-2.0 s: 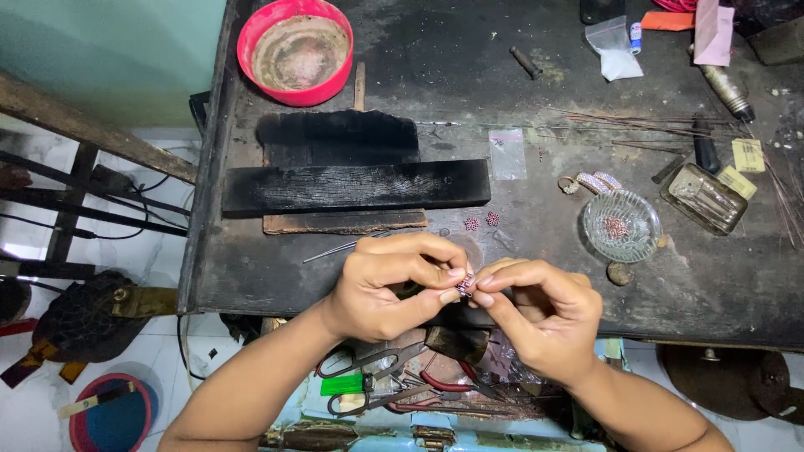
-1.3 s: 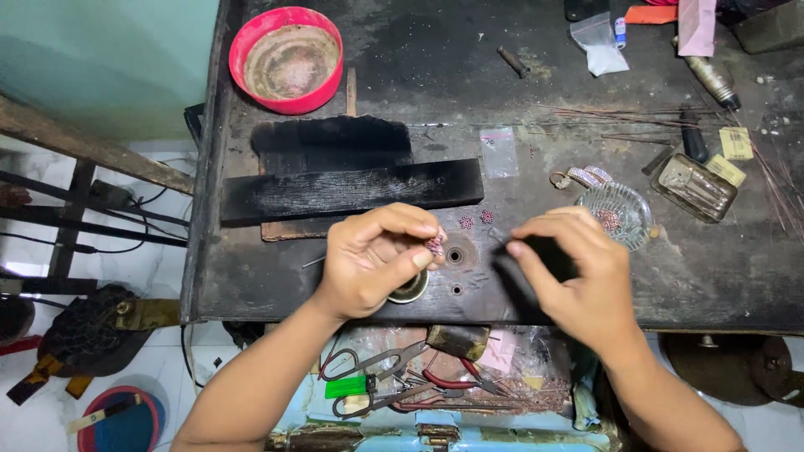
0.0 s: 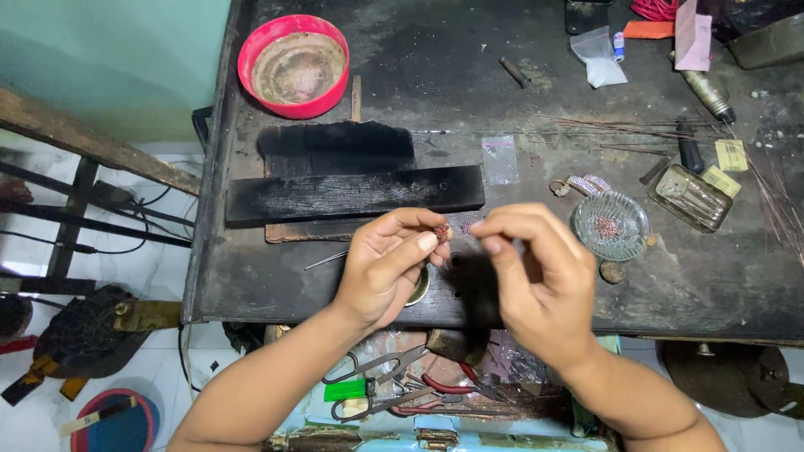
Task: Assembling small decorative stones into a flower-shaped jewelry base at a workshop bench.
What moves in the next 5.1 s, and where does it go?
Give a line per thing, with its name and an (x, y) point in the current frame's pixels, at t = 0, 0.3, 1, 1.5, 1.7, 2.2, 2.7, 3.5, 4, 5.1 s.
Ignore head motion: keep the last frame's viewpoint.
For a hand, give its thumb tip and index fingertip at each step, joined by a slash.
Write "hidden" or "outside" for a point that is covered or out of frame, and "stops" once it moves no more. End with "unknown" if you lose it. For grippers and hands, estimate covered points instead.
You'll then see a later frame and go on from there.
flower-shaped copper jewelry piece: (441, 234) (454, 249) (463, 257) (464, 256) (463, 254) (462, 251) (461, 249) (455, 244) stops
left hand: (430, 241)/(440, 219) (446, 258)/(453, 236) (454, 264)/(463, 252) (456, 262)/(462, 250) (454, 261)/(461, 244) (451, 259)/(458, 241) (453, 255)/(456, 237) (444, 251)/(450, 234) stops
right hand: (486, 233)/(472, 233) (494, 252)/(491, 253) (480, 265)/(492, 260) (478, 263)/(491, 259) (476, 256)/(488, 260) (474, 251)/(485, 257) (475, 248)/(485, 258) (466, 251)/(469, 244) (460, 249)/(461, 251) (459, 248)/(460, 249)

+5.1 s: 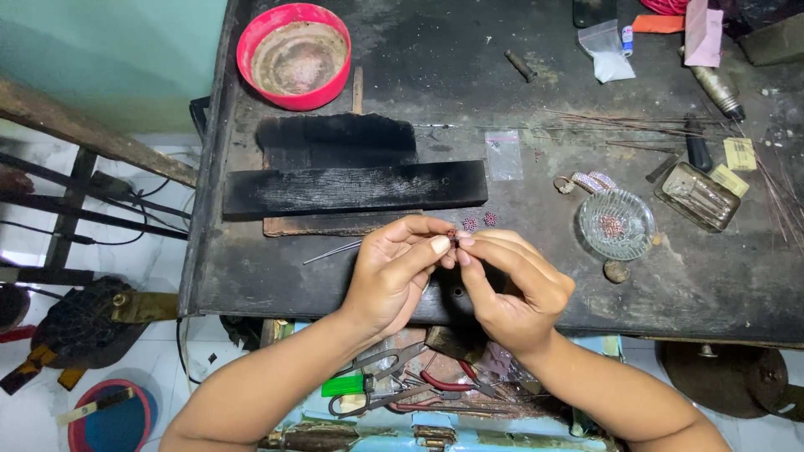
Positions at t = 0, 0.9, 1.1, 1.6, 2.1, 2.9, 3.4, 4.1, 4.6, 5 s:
flower-shaped copper jewelry piece: (452, 237) (451, 239) (450, 239) (478, 239) (502, 265) (501, 286) (498, 282) (509, 230) (512, 225) (503, 231)
left hand: (444, 243)/(450, 225) (443, 246)/(449, 228) (441, 246)/(447, 226) (473, 248)/(463, 223) (484, 262)/(493, 250) (485, 296)/(490, 290) (474, 295)/(483, 285) (474, 352)/(468, 351) (399, 371)/(418, 359) (433, 366)/(482, 343)
right hand: (460, 244)/(462, 246) (458, 249)/(461, 250) (456, 248)/(461, 251) (485, 248)/(491, 225) (503, 272)/(534, 264) (490, 289)/(541, 283) (488, 292)/(527, 285) (501, 234)/(526, 234) (516, 227)/(532, 228) (507, 235)/(524, 234)

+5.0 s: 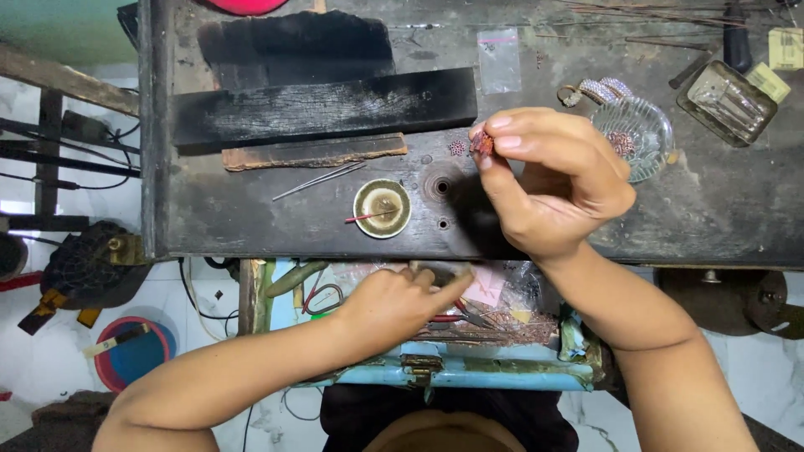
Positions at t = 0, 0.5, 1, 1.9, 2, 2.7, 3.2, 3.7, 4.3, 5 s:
flower-shaped copper jewelry piece: (482, 144) (476, 149) (473, 158) (508, 166) (508, 166) (491, 161) (491, 159) (485, 159) (484, 181) (481, 186)
thin metal needle file: hidden hidden hidden (464, 220) (470, 216) (460, 213) (457, 210) (451, 214) (453, 224) (452, 233)
left hand: (419, 299)/(470, 274) (374, 304)/(364, 304) (432, 339)/(435, 339) (462, 256)/(475, 230) (465, 257)/(479, 230) (456, 246)/(470, 220) (455, 239)/(470, 213) (463, 246)/(463, 233) (442, 253)/(485, 227) (465, 275)/(453, 270)
right hand: (487, 149)/(507, 146) (481, 156)/(502, 150) (480, 165)/(496, 158) (508, 178)/(537, 166) (507, 175)/(530, 169) (495, 163)/(516, 165) (494, 162)/(513, 163) (500, 166)/(506, 166) (502, 178)/(506, 183) (498, 181)/(505, 188)

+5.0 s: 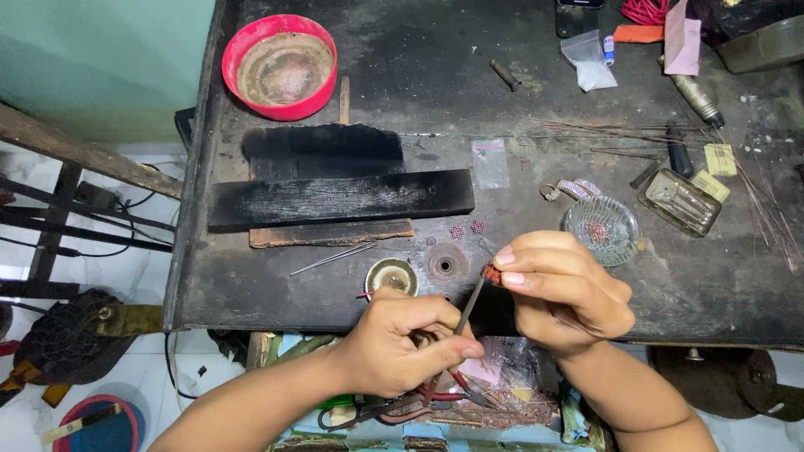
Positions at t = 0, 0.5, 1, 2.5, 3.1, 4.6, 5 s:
flower-shaped copper jewelry piece: (491, 274) (492, 273) (492, 274) (492, 274) (524, 291) (501, 295) (501, 300)
thin metal needle file: (466, 311) (466, 311) (467, 313) hidden (479, 417) stops
left hand: (480, 350)/(468, 346) (478, 351)/(469, 344) (479, 349)/(468, 347) (486, 423)/(469, 399) (502, 304)/(514, 292) (473, 309)/(484, 286) (471, 311)/(483, 292)
right hand: (505, 270)/(511, 276) (518, 284)/(512, 278) (519, 276)/(514, 278) (494, 271)/(511, 271) (515, 289)/(539, 284) (492, 299)/(514, 296) (490, 304)/(515, 303)

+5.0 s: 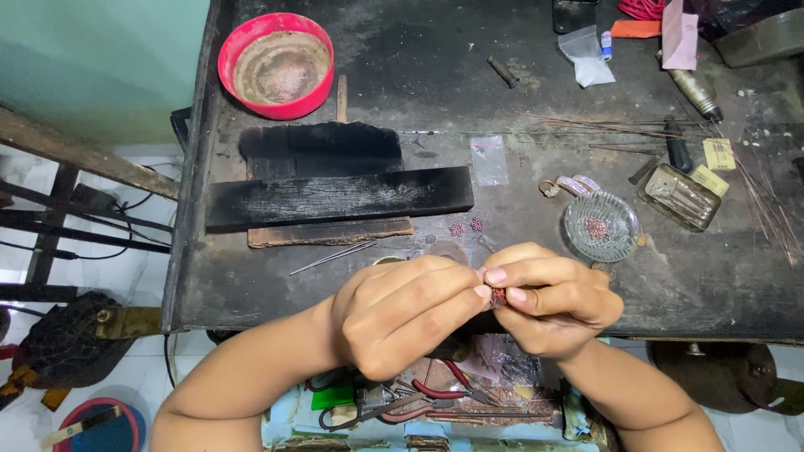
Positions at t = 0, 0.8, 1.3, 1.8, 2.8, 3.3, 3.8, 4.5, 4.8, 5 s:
flower-shaped copper jewelry piece: (498, 296) (497, 294) (496, 293) (497, 290) (495, 260) (491, 271) (491, 286) stops
left hand: (467, 308)/(480, 288) (461, 306)/(481, 288) (462, 304)/(478, 287) (455, 307)/(481, 282) (470, 269)/(476, 263) (466, 290)/(478, 275) (467, 300)/(479, 292) stops
right hand: (488, 301)/(512, 299) (488, 297)/(509, 299) (485, 297)/(508, 298) (490, 298)/(512, 291) (482, 262)/(519, 263) (481, 280)/(506, 273) (476, 290)/(504, 293) (480, 290)/(501, 296) stops

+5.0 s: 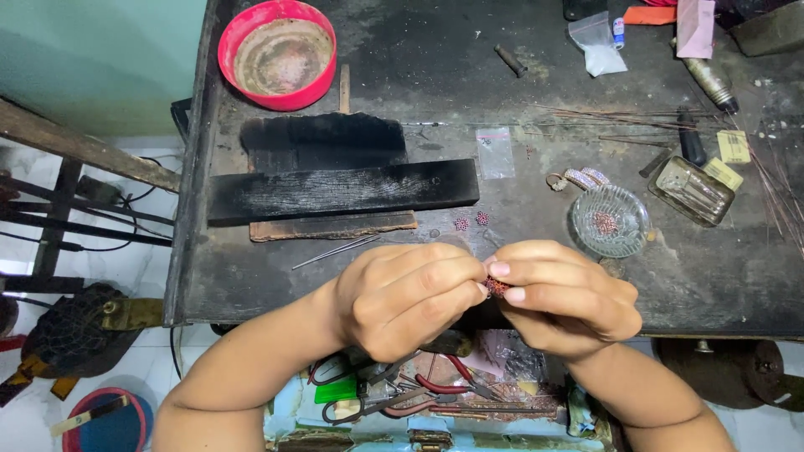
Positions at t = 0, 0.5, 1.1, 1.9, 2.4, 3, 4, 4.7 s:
flower-shaped copper jewelry piece: (495, 288) (496, 286) (500, 279) (498, 260) (494, 268) (493, 275) stops
left hand: (470, 302)/(479, 293) (481, 299)/(484, 293) (472, 293)/(484, 278) (478, 259)/(483, 253) (472, 286)/(484, 271) (469, 290)/(481, 275) (467, 282)/(478, 278) (458, 285)/(477, 279)
right hand: (482, 287)/(505, 296) (483, 290)/(508, 296) (495, 286)/(535, 278) (494, 267)/(543, 260) (481, 274)/(512, 271) (479, 278)/(501, 287) stops

